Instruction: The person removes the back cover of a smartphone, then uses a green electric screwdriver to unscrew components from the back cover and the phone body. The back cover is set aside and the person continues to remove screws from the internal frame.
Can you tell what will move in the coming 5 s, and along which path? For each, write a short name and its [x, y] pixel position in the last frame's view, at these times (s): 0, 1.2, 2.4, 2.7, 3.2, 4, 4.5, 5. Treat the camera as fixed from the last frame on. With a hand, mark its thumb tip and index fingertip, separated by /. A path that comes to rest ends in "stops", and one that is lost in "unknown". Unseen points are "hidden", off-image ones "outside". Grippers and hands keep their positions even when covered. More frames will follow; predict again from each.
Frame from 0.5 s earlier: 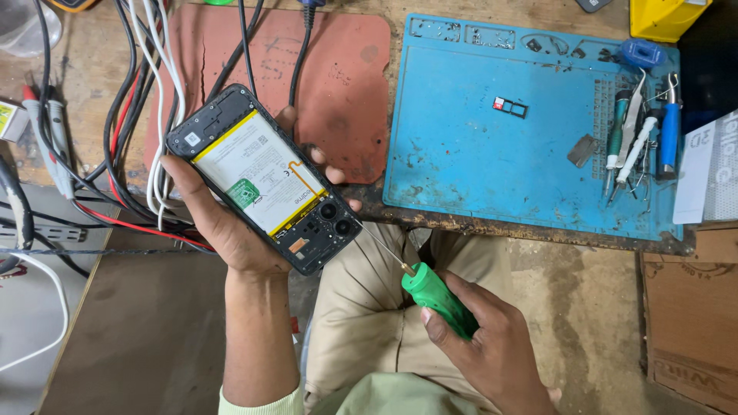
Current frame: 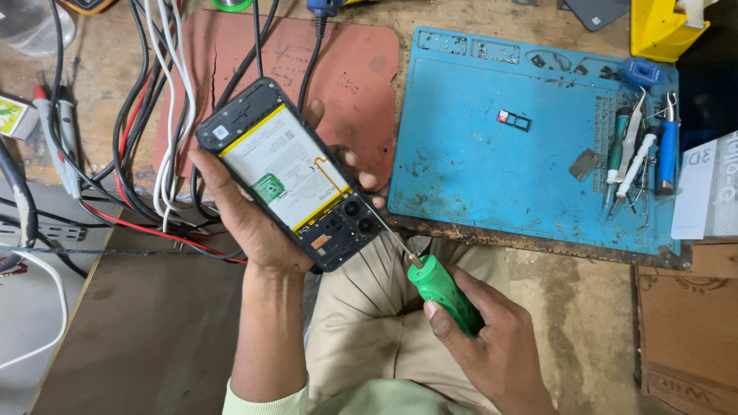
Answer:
black smartphone with exposed battery: [288, 175] [308, 169] [312, 173] [314, 174] [312, 172] [314, 182] [317, 185] [317, 187]
green electric screwdriver: [444, 295] [452, 286] [439, 268] [437, 264] [432, 259] [443, 255] [433, 254] [429, 250]
left hand: [183, 166]/[311, 121] [205, 148]/[327, 115] [213, 152]/[324, 115] [215, 148]/[338, 121] [212, 147]/[341, 118] [219, 149]/[359, 132] [225, 153]/[360, 144] [226, 158]/[359, 145]
right hand: [428, 308]/[447, 272] [437, 299]/[455, 265] [426, 279]/[440, 246] [424, 274]/[442, 256] [421, 269]/[438, 250] [430, 268]/[443, 229] [423, 264]/[434, 229] [420, 259]/[428, 224]

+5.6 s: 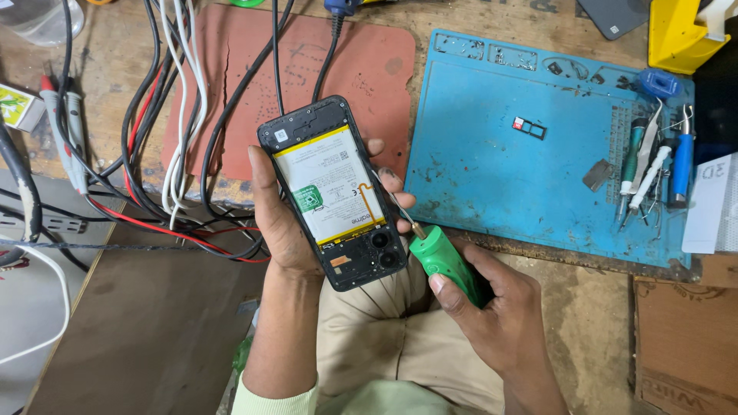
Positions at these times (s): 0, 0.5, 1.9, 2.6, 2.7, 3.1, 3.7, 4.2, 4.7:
black smartphone with exposed battery: [332, 194] [332, 190] [321, 185] [315, 182] [315, 182] [316, 183] [309, 181] [305, 183] [334, 244]
green electric screwdriver: [444, 266] [447, 286] [456, 319] [470, 322] [472, 321] [465, 308] [479, 327] [481, 331] [459, 283]
left hand: [241, 155]/[373, 152] [235, 159]/[367, 146] [222, 159]/[351, 147] [213, 172]/[337, 136] [213, 170]/[338, 131] [215, 168]/[341, 131] [210, 179]/[328, 133] [201, 190]/[302, 126] [225, 301]/[308, 173]
right hand: [434, 278]/[448, 247] [438, 297]/[452, 266] [449, 329]/[453, 296] [460, 332]/[470, 300] [462, 331]/[471, 298] [453, 319]/[466, 283] [470, 335]/[481, 300] [484, 342]/[483, 306] [485, 287]/[450, 244]

